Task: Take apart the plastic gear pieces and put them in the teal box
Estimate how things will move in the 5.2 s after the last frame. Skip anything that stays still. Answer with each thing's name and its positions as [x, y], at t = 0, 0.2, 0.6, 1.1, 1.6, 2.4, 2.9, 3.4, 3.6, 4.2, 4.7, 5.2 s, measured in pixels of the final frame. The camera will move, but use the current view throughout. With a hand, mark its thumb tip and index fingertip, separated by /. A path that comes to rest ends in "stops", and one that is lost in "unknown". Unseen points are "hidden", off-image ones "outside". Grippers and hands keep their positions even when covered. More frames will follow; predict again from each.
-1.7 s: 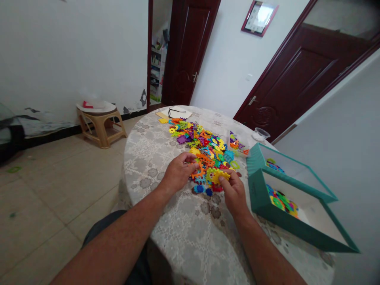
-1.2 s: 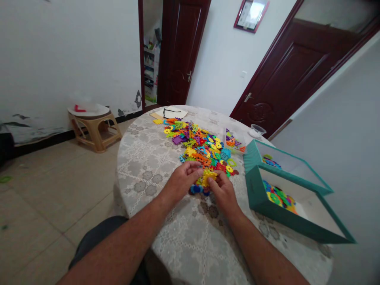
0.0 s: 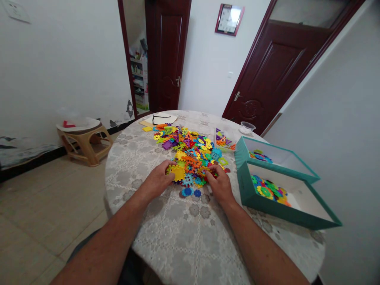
bunch of large yellow gears: [177, 172] [176, 172] [188, 178] [188, 181] [193, 183] [264, 152] [257, 155] stops
stack of red and purple gears: hidden hidden hidden hidden hidden [207, 188] [207, 188] [209, 188] [209, 187] [182, 192] [180, 191] [185, 191]
left hand: [172, 176]/[177, 166] [174, 176]/[178, 166] [188, 179]/[188, 170] [194, 181]/[192, 173] [194, 184]/[193, 168] [166, 177]/[168, 171] [177, 184]/[175, 173] [175, 184]/[177, 175] [174, 183]/[176, 183] [179, 194]/[180, 191] [176, 194]/[176, 194] [178, 194]/[184, 189]
right hand: [207, 172]/[208, 170] [212, 168]/[214, 167] [199, 179]/[199, 176] [196, 181]/[196, 178] [198, 187]/[195, 179] [261, 147]/[264, 146] [245, 152]/[246, 147] [205, 193]/[207, 192] [207, 190]/[210, 194] [192, 197]/[183, 186] [193, 190]/[190, 189] [189, 193]/[185, 190]

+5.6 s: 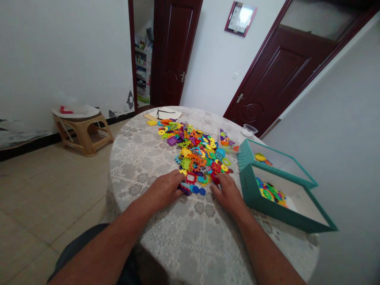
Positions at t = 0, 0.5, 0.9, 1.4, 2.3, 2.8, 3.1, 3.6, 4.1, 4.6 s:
stack of red and purple gears: [185, 188] [186, 187] [188, 187] [185, 185] [185, 182] [193, 174] [241, 154] [257, 152] stops
left hand: [182, 191]/[184, 187] [181, 190]/[187, 185] [181, 189]/[185, 186] [176, 187]/[180, 183] [178, 185]/[184, 178] [188, 176]/[188, 168] [180, 168]/[179, 164] [175, 171]/[177, 166] [188, 189]/[190, 183] [189, 191]/[190, 189]
right hand: [214, 184]/[213, 178] [218, 177]/[215, 176] [200, 188]/[194, 180] [194, 183]/[194, 186] [190, 186]/[187, 177] [196, 181]/[193, 169] [240, 156]/[241, 149] [262, 155]/[263, 149] [206, 193]/[204, 190] [205, 194]/[203, 190]

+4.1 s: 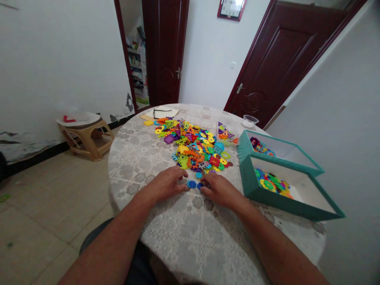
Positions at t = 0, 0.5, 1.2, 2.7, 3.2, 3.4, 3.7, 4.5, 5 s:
small yellow and light blue gear bunch: hidden hidden hidden [183, 175] [195, 181] stops
left hand: [185, 185]/[187, 179] [186, 187]/[187, 185] [187, 186]/[190, 186] [183, 177]/[184, 176] [193, 185]/[195, 179] [192, 185]/[196, 176] [193, 185]/[195, 176] [193, 183]/[195, 183] [194, 186]/[198, 181]
right hand: [203, 188]/[202, 185] [203, 189]/[200, 185] [196, 188]/[196, 188] [204, 176]/[206, 174] [201, 178]/[203, 174] [202, 178]/[205, 172] [201, 179]/[204, 174] [202, 181]/[200, 177] [197, 186]/[194, 184]

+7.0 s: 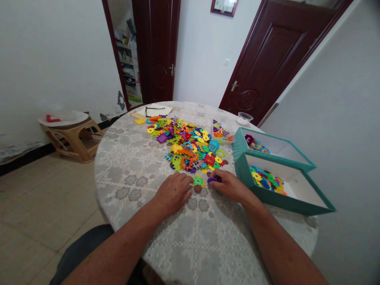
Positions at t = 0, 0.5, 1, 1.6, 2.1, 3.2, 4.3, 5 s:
small purple gear bunch: [213, 180] [204, 187] [207, 183] [265, 163] hidden hidden hidden hidden
large yellow gear: hidden hidden [197, 185] [201, 185] [203, 184] [254, 144] hidden hidden
left hand: [190, 192]/[193, 186] [193, 189]/[194, 182] [193, 190]/[194, 184] [198, 198]/[195, 189] [199, 192]/[198, 190] [191, 183]/[193, 184] [168, 166]/[169, 163] [177, 170]/[177, 152]
right hand: [211, 184]/[210, 183] [203, 189]/[204, 190] [204, 188]/[203, 184] [261, 161]/[264, 161] [211, 176]/[209, 174] [264, 137]/[264, 131] [217, 172]/[215, 171] [214, 169]/[213, 159]

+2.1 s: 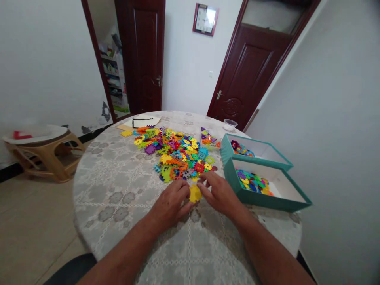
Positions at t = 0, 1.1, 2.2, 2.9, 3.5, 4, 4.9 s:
large yellow gear: [195, 194] [239, 149] hidden hidden hidden hidden hidden
bunch of red and orange gears: hidden hidden [198, 169] [198, 169] [197, 180] [196, 189] [200, 185]
lime green gear bunch: hidden [165, 174] [165, 174] [165, 174] [168, 180] [170, 191] [170, 190]
left hand: [191, 203]/[189, 201] [182, 194]/[184, 195] [158, 178]/[159, 176] [167, 182]/[167, 163] [169, 188]/[172, 174] [173, 200]/[175, 185] [166, 188]/[169, 187]
right hand: [201, 185]/[199, 182] [247, 142]/[247, 137] [207, 180]/[205, 179] [204, 177]/[202, 167] [190, 178]/[193, 167] [192, 193]/[191, 186] [198, 185]/[196, 178]

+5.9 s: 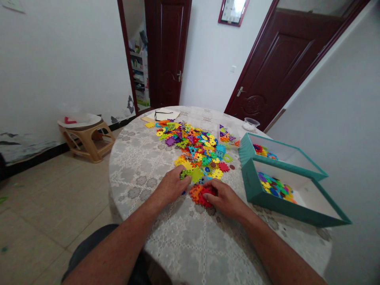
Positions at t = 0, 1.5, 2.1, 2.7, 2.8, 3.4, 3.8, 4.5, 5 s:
bunch of red and orange gears: [203, 196] [220, 186] [208, 192] [219, 186] [230, 179] [260, 150] stops
lime green gear bunch: [193, 175] [195, 175] [197, 181] [216, 177] [224, 171] hidden hidden hidden hidden
gray square gear: hidden hidden hidden hidden [201, 181] [201, 181] [201, 181] [210, 182] [208, 181]
left hand: [189, 178]/[186, 179] [193, 178]/[190, 178] [206, 184]/[202, 186] [203, 180]/[201, 176] [199, 177]/[197, 175] [178, 169]/[178, 165] [180, 170]/[182, 161] [188, 178]/[187, 173] [189, 172]/[188, 172]
right hand: [206, 194]/[203, 188] [219, 174]/[219, 178] [209, 180]/[209, 183] [217, 178]/[218, 167] [230, 170]/[230, 158] [272, 144]/[272, 136] [206, 180]/[205, 167] [211, 180]/[210, 177] [217, 175]/[215, 172]

